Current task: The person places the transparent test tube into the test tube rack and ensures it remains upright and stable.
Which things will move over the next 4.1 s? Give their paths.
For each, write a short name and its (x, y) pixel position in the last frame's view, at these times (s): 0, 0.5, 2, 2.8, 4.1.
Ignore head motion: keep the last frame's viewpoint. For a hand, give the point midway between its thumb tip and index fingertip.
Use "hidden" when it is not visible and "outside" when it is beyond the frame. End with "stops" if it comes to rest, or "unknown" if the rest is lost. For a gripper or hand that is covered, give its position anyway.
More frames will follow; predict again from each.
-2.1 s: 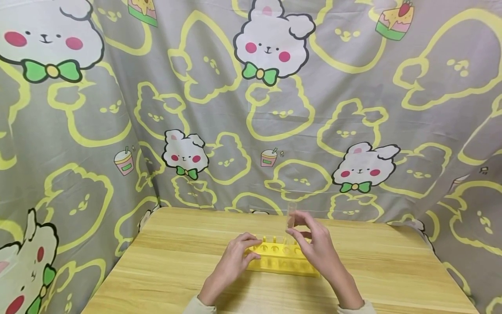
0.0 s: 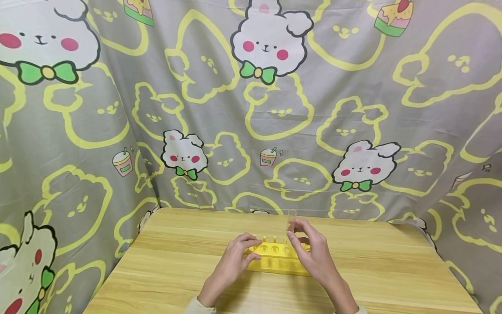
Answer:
right hand: (289, 230) (289, 231) (288, 238) stops

